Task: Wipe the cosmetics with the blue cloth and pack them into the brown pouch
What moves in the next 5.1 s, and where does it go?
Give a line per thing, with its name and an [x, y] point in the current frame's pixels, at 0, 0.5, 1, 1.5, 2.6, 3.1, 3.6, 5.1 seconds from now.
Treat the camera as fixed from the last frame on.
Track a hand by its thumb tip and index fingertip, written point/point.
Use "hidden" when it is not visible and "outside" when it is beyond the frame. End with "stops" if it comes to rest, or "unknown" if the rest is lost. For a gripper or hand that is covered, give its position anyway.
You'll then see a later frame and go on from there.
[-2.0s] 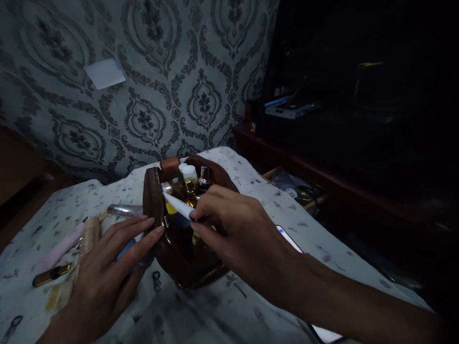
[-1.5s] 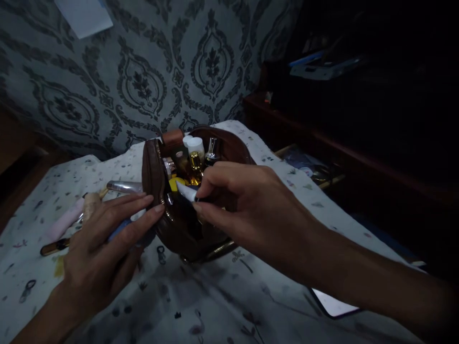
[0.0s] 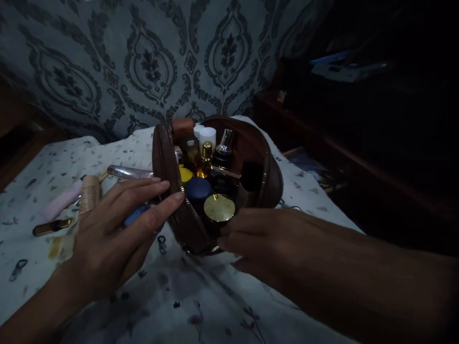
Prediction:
blue cloth: [136, 214] [134, 224] [77, 257] [106, 276] [74, 274] [104, 301] [80, 281] [77, 332]
pink-capped printed tube: hidden hidden [107, 252] [119, 272] [110, 273] [118, 295] [111, 287] [103, 324]
left hand: [152, 218]/[188, 196] [121, 216]/[147, 191] [90, 241]/[102, 233] [115, 278]/[125, 254] [79, 256]/[91, 256] [107, 303]/[119, 278] [90, 276]/[102, 270] [72, 303]/[97, 271]

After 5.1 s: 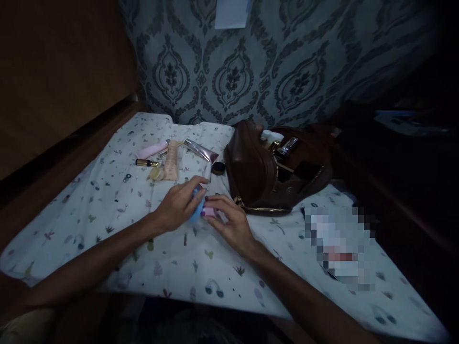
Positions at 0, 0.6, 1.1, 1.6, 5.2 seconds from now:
pink-capped printed tube: [207, 210] [213, 199] [215, 214] [212, 206] [325, 185]
left hand: [203, 189]/[207, 185] [206, 192]/[207, 192] [206, 197]/[210, 195] [207, 195]/[207, 197] unknown
right hand: [203, 215]/[202, 207] [209, 200]/[203, 200] [206, 213]/[207, 215] [207, 213]/[209, 210] [323, 167]/[323, 166]

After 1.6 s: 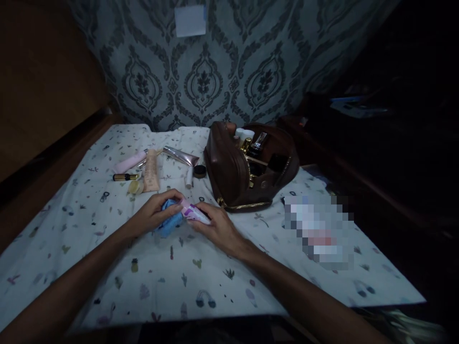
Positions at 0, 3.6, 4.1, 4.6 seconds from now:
blue cloth: [170, 218] hidden hidden [207, 186]
pink-capped printed tube: [194, 212] [292, 177] [274, 180] [277, 173]
right hand: [187, 221]/[190, 217] [286, 159]/[286, 158] [277, 167]/[275, 171] [284, 169]/[278, 158]

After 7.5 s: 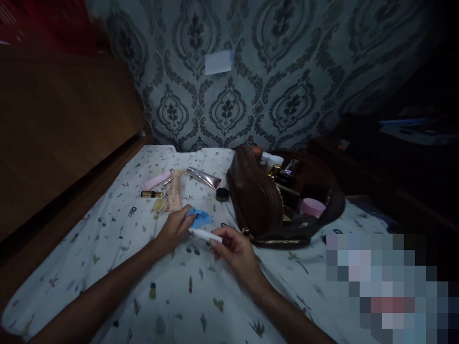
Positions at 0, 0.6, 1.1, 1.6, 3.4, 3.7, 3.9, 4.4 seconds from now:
blue cloth: [199, 217] [200, 219] [200, 222] [199, 217] [221, 237] [277, 218] [275, 207] [262, 209]
slim white tube with pink markings: [207, 235] [205, 239] [207, 242] [209, 247] [246, 243] [321, 244] [391, 216] [315, 205]
left hand: [197, 214]/[189, 224] [197, 214]/[190, 225] [197, 216]/[190, 227] [191, 211]/[190, 221] [218, 235]/[222, 238] [266, 217]/[288, 201] [262, 205]/[296, 201] [258, 221]/[281, 205]
right hand: [208, 239]/[210, 238] [209, 234]/[211, 251] [208, 235]/[208, 256] [208, 242]/[203, 256] [272, 237]/[270, 233] [386, 237]/[390, 234] outside [358, 206]/[358, 195]

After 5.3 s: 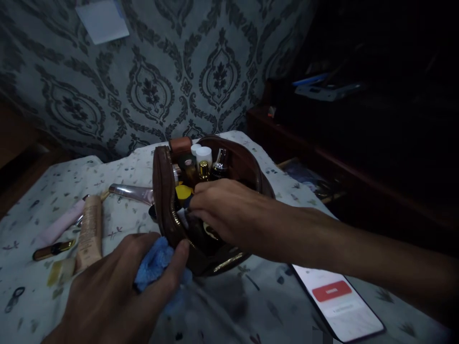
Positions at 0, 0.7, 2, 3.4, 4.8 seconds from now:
blue cloth: hidden [129, 212] [102, 305] [101, 316] outside
small jar with black lid: [153, 212] [153, 212] [142, 287] [141, 279] [136, 294]
right hand: [197, 214]/[205, 233] outside [120, 329]/[124, 296] [119, 329]/[127, 295] outside/[110, 309]

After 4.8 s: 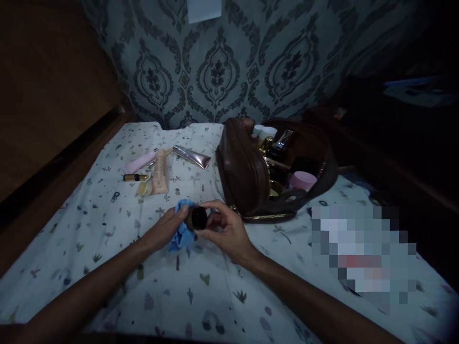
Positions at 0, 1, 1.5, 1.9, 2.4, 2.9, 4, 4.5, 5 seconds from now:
blue cloth: [181, 229] [182, 227] [191, 227] [220, 222] [260, 201] [248, 194] [254, 198] [230, 201] [152, 160]
small jar with black lid: [196, 218] [199, 219] [217, 220] [260, 220] [299, 164] [290, 174] hidden hidden hidden
left hand: [191, 204]/[201, 219] [193, 216]/[200, 213] [196, 218]/[199, 202] [219, 218]/[229, 204] [239, 194]/[282, 176] [236, 203]/[266, 183] [245, 196]/[275, 181] [216, 202]/[237, 175] [150, 162]/[151, 161]
right hand: [193, 231]/[197, 209] [194, 233]/[197, 211] [226, 236]/[227, 204] [288, 231]/[291, 201] [297, 174]/[297, 156] [292, 179]/[290, 178] [278, 193]/[282, 186] [274, 188]/[263, 185] unknown

